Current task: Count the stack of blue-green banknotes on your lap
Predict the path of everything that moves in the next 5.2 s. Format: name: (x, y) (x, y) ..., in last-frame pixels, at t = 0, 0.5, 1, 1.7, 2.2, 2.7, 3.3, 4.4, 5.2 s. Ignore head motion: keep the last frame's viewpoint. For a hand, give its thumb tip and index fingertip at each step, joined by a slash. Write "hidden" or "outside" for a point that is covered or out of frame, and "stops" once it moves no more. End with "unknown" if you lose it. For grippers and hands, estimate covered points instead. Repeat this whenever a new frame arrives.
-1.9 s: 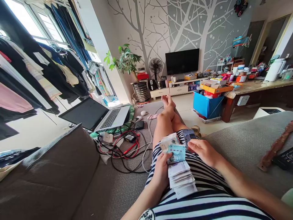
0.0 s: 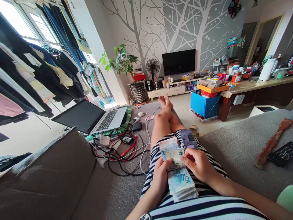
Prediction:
left hand: (172, 159)/(173, 154) (167, 156)/(171, 152) (166, 156)/(170, 157) (166, 155)/(171, 150) (166, 155)/(170, 150) (166, 155)/(170, 151) (169, 157)/(171, 155) (167, 156)/(171, 154) (167, 155)/(170, 153)
right hand: (181, 158)/(187, 163) (183, 158)/(187, 163) (183, 164)/(185, 166) (185, 178)/(184, 178) (186, 176)/(185, 178) (185, 178)/(185, 179) (181, 161)/(190, 167) (185, 173)/(184, 175) (184, 176)/(185, 175)

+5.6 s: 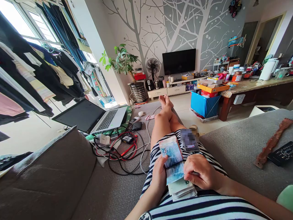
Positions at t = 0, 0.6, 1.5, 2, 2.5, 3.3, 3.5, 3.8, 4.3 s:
left hand: (167, 155)/(171, 150) (172, 159)/(173, 154) (167, 155)/(171, 148) stops
right hand: (186, 178)/(187, 178) (181, 158)/(189, 163) (185, 172)/(184, 174) (187, 172)/(186, 178) (188, 175)/(186, 180) (183, 156)/(190, 163) (184, 161)/(187, 167) (185, 169)/(183, 171) (185, 171)/(183, 174)

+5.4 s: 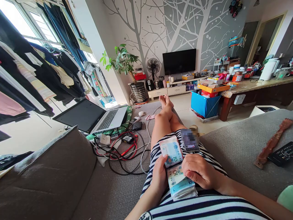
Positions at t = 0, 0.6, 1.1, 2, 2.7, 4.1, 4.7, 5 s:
left hand: (168, 155)/(171, 149) (173, 159)/(173, 153) (167, 156)/(171, 155) (168, 155)/(171, 149) (167, 155)/(171, 149) (168, 156)/(172, 155) (167, 155)/(172, 152) (168, 155)/(172, 152)
right hand: (188, 176)/(187, 180) (182, 156)/(190, 163) (185, 166)/(185, 168) (187, 172)/(188, 177) (192, 178)/(189, 181) (184, 166)/(187, 168) (187, 168)/(184, 171) (191, 172)/(186, 175)

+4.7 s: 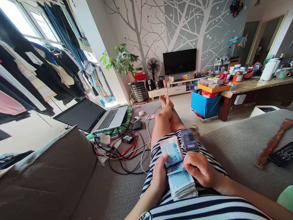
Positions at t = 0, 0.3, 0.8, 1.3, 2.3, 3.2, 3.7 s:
left hand: (168, 155)/(172, 151) (168, 154)/(172, 151) (172, 157)/(171, 162) (168, 155)/(172, 154) (168, 155)/(171, 152) (172, 157)/(173, 157) (167, 154)/(172, 150)
right hand: (187, 168)/(185, 171) (192, 172)/(186, 175) (183, 156)/(190, 162) (184, 157)/(189, 162) (187, 171)/(185, 174) (183, 155)/(192, 163) (185, 166)/(186, 167)

